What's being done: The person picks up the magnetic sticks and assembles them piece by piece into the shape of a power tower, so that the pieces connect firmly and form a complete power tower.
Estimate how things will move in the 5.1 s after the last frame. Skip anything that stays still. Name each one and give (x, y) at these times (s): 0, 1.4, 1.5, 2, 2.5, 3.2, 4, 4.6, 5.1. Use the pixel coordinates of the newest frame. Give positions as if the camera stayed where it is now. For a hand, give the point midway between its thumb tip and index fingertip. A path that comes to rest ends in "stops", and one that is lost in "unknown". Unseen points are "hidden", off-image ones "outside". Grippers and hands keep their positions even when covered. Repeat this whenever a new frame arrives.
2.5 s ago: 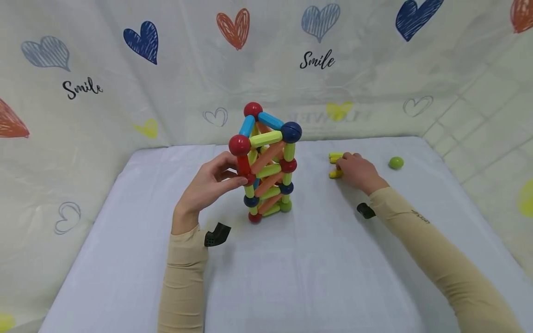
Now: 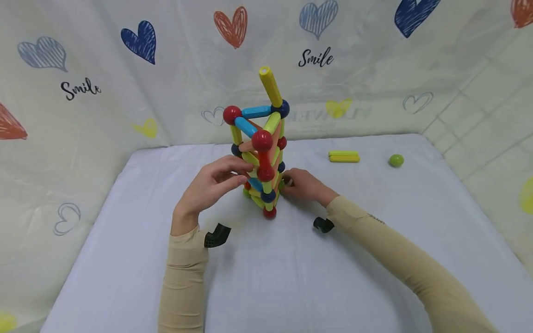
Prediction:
yellow magnetic stick: (344, 158) (281, 233) (282, 232) (302, 199) (300, 99) (281, 94) stops
left hand: (252, 173) (245, 160) (245, 162) (243, 156) (237, 131) stops
right hand: (289, 186) (287, 237) (288, 235) (307, 204) (306, 97) (289, 91) (288, 96) (325, 119) (351, 164)

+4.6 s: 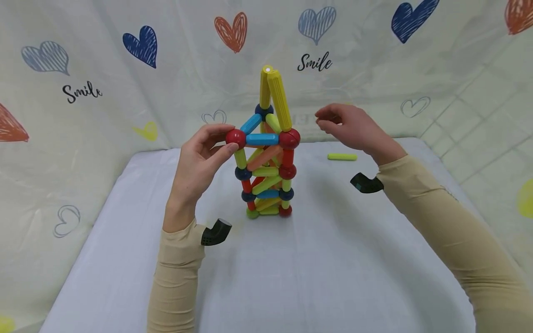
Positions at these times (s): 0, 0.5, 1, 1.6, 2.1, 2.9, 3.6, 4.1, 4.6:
colorful magnetic stick tower: (265, 169) (265, 169) (265, 170) (254, 171) stops
yellow magnetic stick: (265, 89) (265, 89) (263, 88) (233, 89) (232, 95) stops
yellow magnetic stick: (280, 101) (280, 101) (279, 101) (259, 88) stops
light green magnetic stick: (342, 157) (338, 164) (297, 236) (294, 208) (286, 133) (248, 107) (247, 112) stops
green magnetic ball: (395, 163) (395, 163) (395, 163) (395, 163) (395, 163) (395, 163) (395, 165) (394, 165) (354, 175)
left hand: (240, 136) (240, 137) (243, 139) (247, 146) (233, 109) (231, 115) stops
right hand: (323, 122) (349, 166) (300, 234) (298, 207) (289, 133) (252, 107) (321, 121) (402, 164) unknown

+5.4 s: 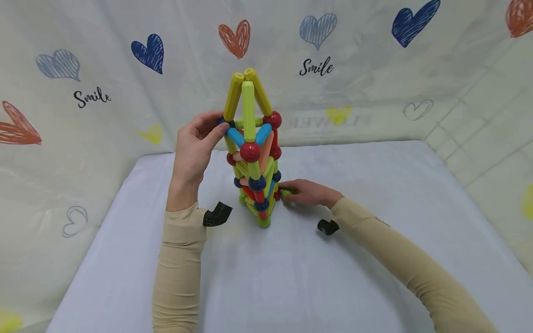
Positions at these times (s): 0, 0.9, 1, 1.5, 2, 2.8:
yellow magnetic stick: (260, 92) (260, 92) (260, 92) (260, 92) (260, 92) (264, 108)
light green magnetic stick: (249, 112) (249, 112) (249, 112) (249, 112) (249, 112) (240, 119)
green magnetic ball: (286, 193) (273, 61) (260, 59) (240, 69) (233, 75) (243, 74)
right hand: (288, 194) (286, 60) (275, 58) (251, 67) (249, 70) (288, 208)

